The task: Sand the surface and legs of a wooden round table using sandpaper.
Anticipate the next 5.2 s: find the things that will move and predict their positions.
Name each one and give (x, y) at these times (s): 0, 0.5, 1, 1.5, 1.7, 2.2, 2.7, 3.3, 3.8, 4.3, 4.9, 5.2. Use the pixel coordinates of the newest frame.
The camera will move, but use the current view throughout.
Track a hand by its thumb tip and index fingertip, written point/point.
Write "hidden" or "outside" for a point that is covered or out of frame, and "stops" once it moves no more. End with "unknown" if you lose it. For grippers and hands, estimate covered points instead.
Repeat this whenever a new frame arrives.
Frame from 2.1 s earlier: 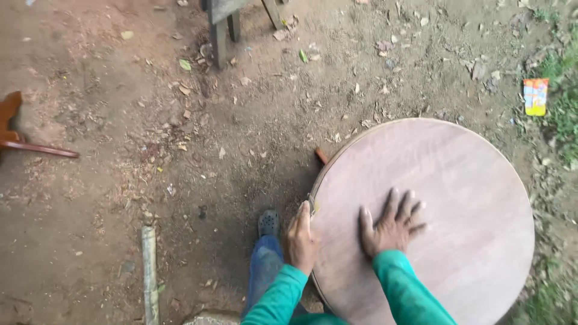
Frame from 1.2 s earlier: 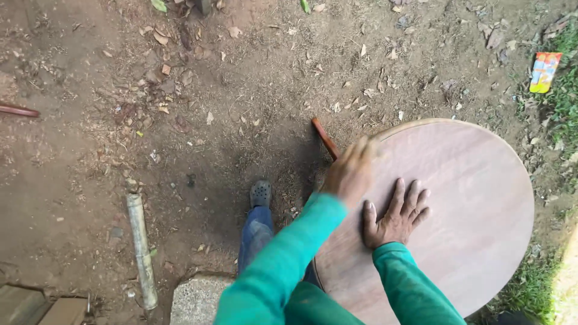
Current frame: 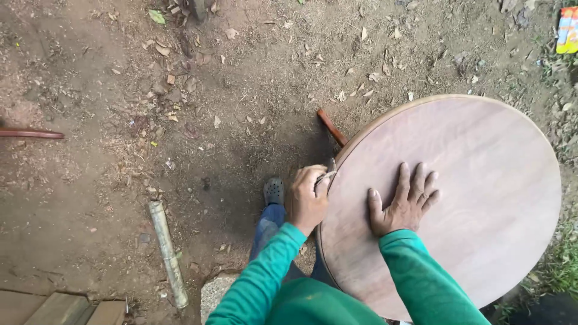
folded piece of sandpaper: (327, 172) (321, 169) (318, 175) (321, 174) (329, 163) (350, 138) (383, 112) (434, 88) (320, 199) (318, 215) (319, 208) (394, 108)
left hand: (325, 179)/(327, 177) (323, 178)/(320, 156) (325, 179)/(321, 171) (326, 179)/(323, 175) (329, 167)/(329, 161) (349, 145)/(348, 137) (384, 112)/(379, 117) (420, 96)/(422, 93) (324, 196)/(320, 196) (319, 215)/(316, 213) (321, 212)/(319, 212) (394, 111)/(388, 108)

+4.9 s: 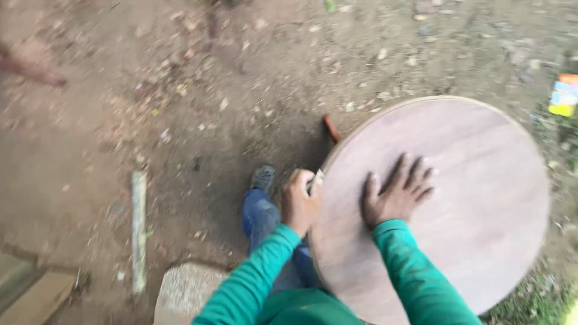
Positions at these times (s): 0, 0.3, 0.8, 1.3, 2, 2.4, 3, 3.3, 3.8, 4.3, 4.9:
folded piece of sandpaper: (316, 181) (405, 100) (412, 107) (408, 100) (373, 115) (442, 105) (399, 107) (358, 118) (416, 96) (371, 106) hidden
left hand: (317, 184)/(315, 184) (405, 102)/(399, 100) (413, 112)/(406, 110) (409, 105)/(405, 105) (381, 112)/(381, 119) (445, 108)/(433, 112) (410, 102)/(401, 117) (355, 120)/(355, 120) (405, 100)/(416, 90) (367, 116)/(370, 102) (350, 177)/(325, 167)
right hand: (370, 176)/(408, 157) (364, 177)/(403, 156) (369, 179)/(407, 158) (372, 176)/(408, 158) (372, 177)/(408, 156) (372, 180)/(408, 163) (375, 176)/(411, 158) (373, 173)/(409, 154) (365, 174)/(401, 155) (367, 170)/(398, 153) (397, 262)/(429, 255)

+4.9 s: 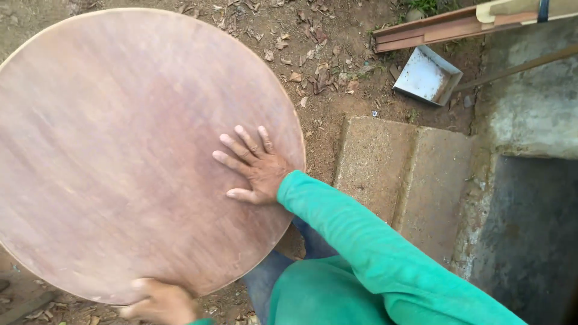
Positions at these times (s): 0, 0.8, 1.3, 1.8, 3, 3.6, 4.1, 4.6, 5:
left hand: (132, 286)/(134, 300) (22, 238)/(30, 256) (70, 43)/(56, 61) (307, 132)/(297, 122) (54, 238)/(53, 254) (153, 269)/(164, 285) (237, 245)/(252, 266) (254, 237)/(270, 244) (221, 271)/(241, 274)
right hand: (232, 193)/(219, 153) (235, 200)/(220, 158) (235, 203)/(224, 158) (232, 203)/(225, 165) (243, 192)/(232, 149) (246, 198)/(206, 174) (237, 213)/(194, 182) (261, 205)/(216, 211) (259, 207)/(215, 216)

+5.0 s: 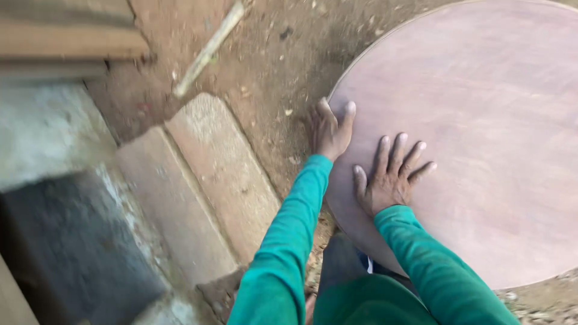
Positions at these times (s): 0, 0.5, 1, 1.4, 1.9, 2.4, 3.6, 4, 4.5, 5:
folded piece of sandpaper: hidden hidden hidden hidden hidden hidden hidden hidden outside (547, 224)
left hand: (353, 105)/(325, 100) (348, 146)/(326, 146) (360, 199)/(365, 216) (421, 253)/(382, 258) (437, 254)/(406, 264) (441, 242)/(420, 260) (564, 248)/(550, 261) outside/(571, 259) outside (555, 224)/(542, 218)
right hand: (356, 171)/(386, 139) (386, 198)/(380, 159) (453, 208)/(466, 157) (452, 209)/(467, 158) (455, 200)/(467, 153) (456, 224)/(430, 191) (449, 215)/(425, 178) (440, 209)/(419, 177) (437, 205)/(418, 175) (434, 199)/(413, 176)

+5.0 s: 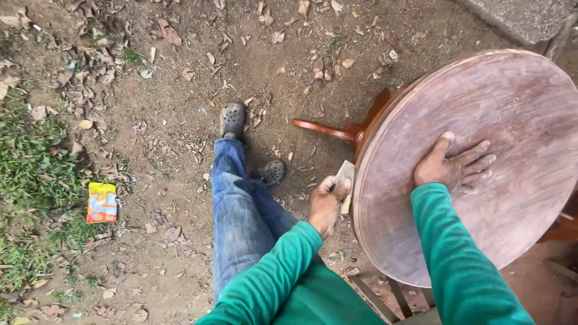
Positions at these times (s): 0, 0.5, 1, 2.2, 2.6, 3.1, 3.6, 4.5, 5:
folded piece of sandpaper: (344, 179) (348, 178) (358, 152) (380, 112) (368, 131) (345, 204) (343, 251) hidden hidden
left hand: (348, 185)/(350, 180) (351, 187)/(350, 188) (362, 161)/(358, 162) (383, 125)/(375, 126) (369, 144)/(368, 139) (350, 211)/(351, 214) (338, 260)/(333, 260) (224, 106)/(230, 91) (335, 158)/(354, 172)
right hand: (446, 137)/(489, 144) (449, 136)/(489, 145) (449, 136)/(488, 143) (446, 140)/(488, 143) (449, 140)/(491, 147) (453, 135)/(493, 143) (418, 173)/(457, 159) (318, 200)/(324, 193) unknown

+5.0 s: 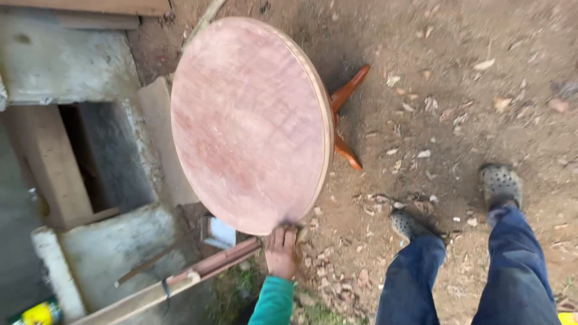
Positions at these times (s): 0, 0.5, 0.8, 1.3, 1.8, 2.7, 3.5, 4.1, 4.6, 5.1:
folded piece of sandpaper: hidden (359, 203) (431, 227) (354, 184) (344, 158) (341, 159) (327, 202) (328, 198) (331, 185) (338, 165)
left hand: (297, 245)/(295, 228) (366, 200)/(366, 193) (440, 258)/(429, 217) (283, 139)/(261, 130) (285, 138)/(263, 129) (284, 137)/(265, 127) (286, 139)/(267, 129) (287, 135)/(267, 125) (286, 138)/(266, 128) (287, 143)/(264, 132)

